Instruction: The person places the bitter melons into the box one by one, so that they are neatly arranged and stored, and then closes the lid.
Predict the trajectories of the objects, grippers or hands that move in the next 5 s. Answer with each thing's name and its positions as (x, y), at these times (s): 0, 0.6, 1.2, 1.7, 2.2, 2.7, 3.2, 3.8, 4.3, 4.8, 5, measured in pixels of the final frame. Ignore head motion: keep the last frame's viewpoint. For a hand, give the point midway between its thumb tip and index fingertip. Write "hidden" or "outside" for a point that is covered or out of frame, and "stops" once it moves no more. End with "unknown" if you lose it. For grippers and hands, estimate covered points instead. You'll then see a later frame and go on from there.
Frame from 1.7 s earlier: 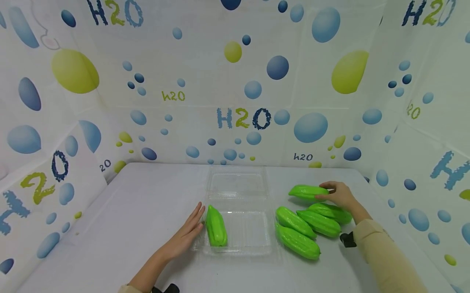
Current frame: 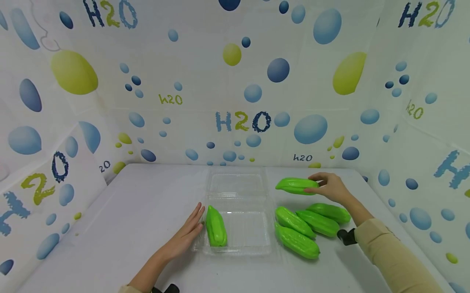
green bitter melon: (297, 186) (290, 185) (282, 186) (276, 186) (269, 187) (263, 188) (257, 190) (254, 193) (252, 198) (249, 200) (248, 201)
right hand: (301, 184) (293, 184) (286, 185) (280, 185) (272, 186) (266, 187) (260, 189) (257, 193) (254, 197) (250, 200) (249, 201)

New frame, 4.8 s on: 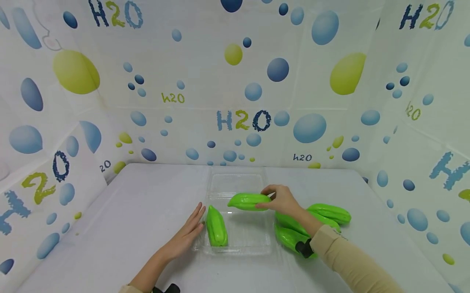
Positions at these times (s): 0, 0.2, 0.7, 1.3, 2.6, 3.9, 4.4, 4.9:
green bitter melon: (250, 202) (249, 203) (247, 207) (247, 210) (245, 212) (249, 208) stops
right hand: (251, 201) (250, 202) (247, 206) (247, 209) (247, 212) (250, 194) (257, 189) (266, 186)

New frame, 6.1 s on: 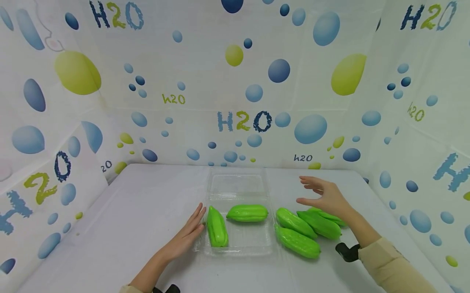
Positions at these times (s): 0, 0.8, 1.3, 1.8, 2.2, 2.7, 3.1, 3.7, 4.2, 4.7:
right hand: (292, 189) (306, 192) (312, 193) (317, 194) (318, 195) (322, 199) (324, 202) (325, 205) (327, 209) (328, 211)

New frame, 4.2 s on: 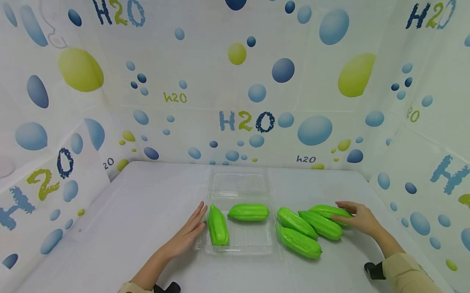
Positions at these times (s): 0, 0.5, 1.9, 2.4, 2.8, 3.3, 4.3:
green bitter melon: (331, 214) (331, 212) (328, 210) (319, 206) (311, 205) (301, 203) (280, 202)
right hand: (329, 210) (329, 211) (328, 208) (320, 204) (312, 203) (301, 201) (281, 200)

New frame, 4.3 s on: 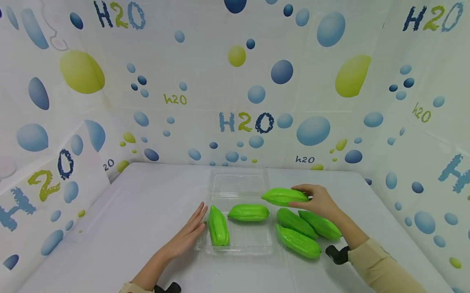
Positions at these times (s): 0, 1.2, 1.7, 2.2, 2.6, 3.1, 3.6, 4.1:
green bitter melon: (285, 197) (267, 196) (261, 201) (256, 207) (254, 210) (251, 214) (250, 216) (249, 218)
right hand: (284, 197) (265, 196) (258, 200) (254, 206) (251, 209) (248, 213) unknown

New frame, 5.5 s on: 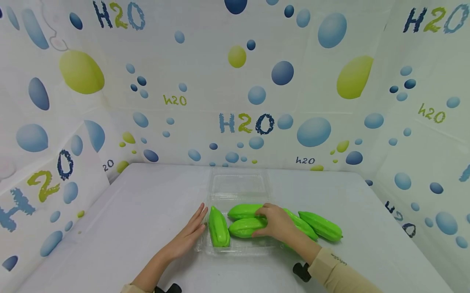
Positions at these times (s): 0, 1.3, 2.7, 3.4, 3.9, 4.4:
right hand: (248, 226) (256, 209) (291, 201) (306, 204) (312, 208) (315, 211)

